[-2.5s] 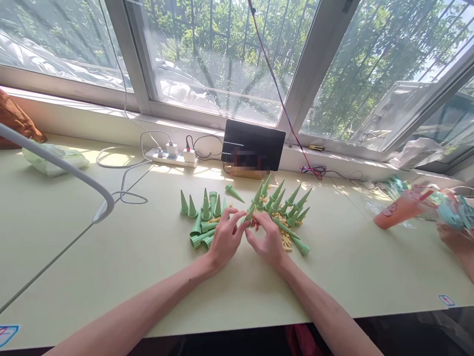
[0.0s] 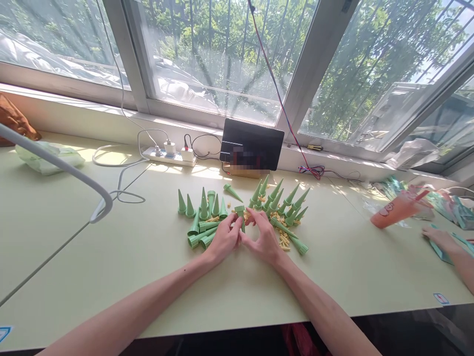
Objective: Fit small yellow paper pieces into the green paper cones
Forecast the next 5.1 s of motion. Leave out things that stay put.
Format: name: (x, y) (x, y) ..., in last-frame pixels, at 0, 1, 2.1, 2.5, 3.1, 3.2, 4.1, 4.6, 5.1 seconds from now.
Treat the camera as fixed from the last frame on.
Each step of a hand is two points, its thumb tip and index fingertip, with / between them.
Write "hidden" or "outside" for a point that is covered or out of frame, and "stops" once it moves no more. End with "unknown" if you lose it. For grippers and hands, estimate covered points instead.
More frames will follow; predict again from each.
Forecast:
green paper cone: (241, 217) (245, 227) (246, 220) (241, 218) (237, 219) stops
left hand: (247, 217)/(243, 228) (249, 218)/(247, 233) (246, 225)/(244, 229) (239, 222)/(244, 224) (241, 225)/(240, 210) (241, 225)/(239, 213) (257, 243)/(251, 256) (259, 249)/(248, 263) (258, 249)/(249, 262)
right hand: (243, 232)/(245, 208) (253, 220)/(249, 216) (255, 214)/(254, 224) (254, 218)/(250, 218) (251, 221)/(247, 218) (251, 221)/(247, 218) (253, 218)/(252, 228) (265, 225)/(265, 214) (262, 223)/(262, 219)

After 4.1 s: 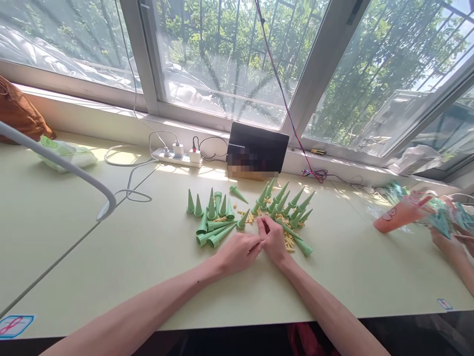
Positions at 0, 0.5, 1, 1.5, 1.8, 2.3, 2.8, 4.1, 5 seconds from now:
left hand: (263, 243)/(257, 256) (264, 248)/(254, 262) (264, 249)/(255, 262) (246, 225)/(245, 223) (244, 226)/(243, 210) (247, 223)/(247, 224) stops
right hand: (259, 219)/(257, 228) (269, 226)/(269, 215) (267, 224)/(267, 220) (259, 228)/(260, 232) (254, 230)/(255, 234) (257, 227)/(252, 227) (257, 223)/(256, 224) (255, 226)/(253, 226) (253, 226)/(254, 227)

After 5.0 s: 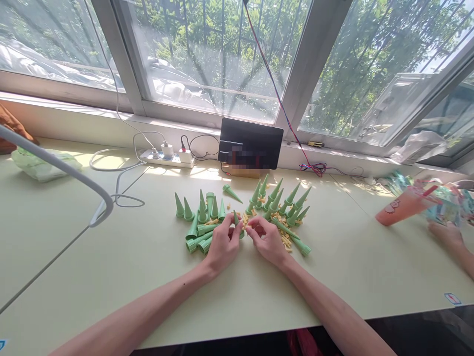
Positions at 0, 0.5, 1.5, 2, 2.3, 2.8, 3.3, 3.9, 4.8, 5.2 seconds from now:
right hand: (247, 228)/(248, 228) (247, 227)/(251, 236) (249, 228)/(248, 227) (248, 226)/(248, 231) (249, 227)/(248, 231) (249, 228)/(247, 230) (249, 226)/(254, 238) (249, 227)/(247, 232) (247, 229)/(249, 234) (247, 228)/(250, 234)

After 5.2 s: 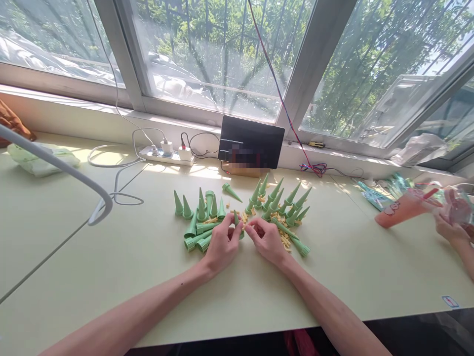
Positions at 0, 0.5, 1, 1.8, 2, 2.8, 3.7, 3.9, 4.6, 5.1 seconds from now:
right hand: (247, 228)/(250, 234) (247, 226)/(253, 241) (247, 227)/(252, 241) (247, 227)/(256, 244) stops

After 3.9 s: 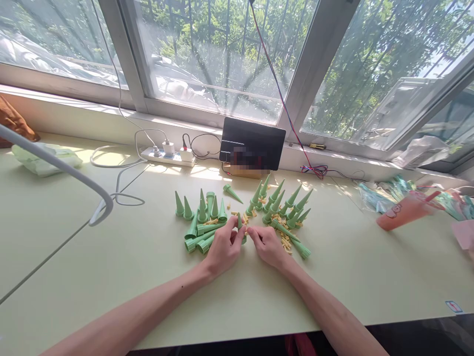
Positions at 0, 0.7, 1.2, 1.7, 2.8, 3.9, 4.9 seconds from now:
left hand: (246, 229)/(243, 231) (246, 228)/(242, 230) (246, 228)/(243, 230) (246, 227)/(243, 230) (245, 221)/(244, 227) (250, 232)/(253, 232) (249, 231)/(252, 228)
right hand: (249, 229)/(260, 242) (249, 229)/(259, 242) (249, 229)/(257, 243) (248, 229)/(256, 243) (249, 235)/(252, 245) (252, 231)/(248, 235) (253, 228)/(249, 226)

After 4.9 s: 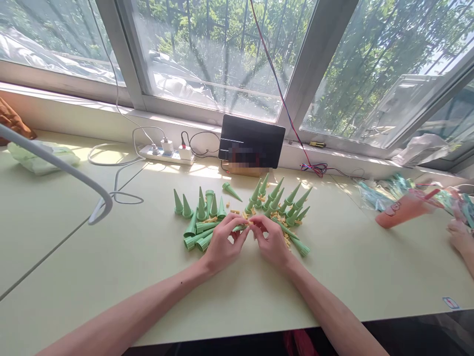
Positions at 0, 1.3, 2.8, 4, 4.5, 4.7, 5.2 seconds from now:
left hand: (248, 229)/(251, 226) (246, 229)/(246, 236) (247, 231)/(245, 238) (246, 231)/(245, 239) (246, 231)/(246, 239) (246, 231)/(246, 239) (246, 231)/(250, 229)
right hand: (252, 226)/(248, 225) (251, 228)/(247, 230) (250, 227)/(250, 231) (250, 227)/(253, 235) (250, 227)/(253, 235) (250, 227)/(253, 235) (254, 220)/(259, 234)

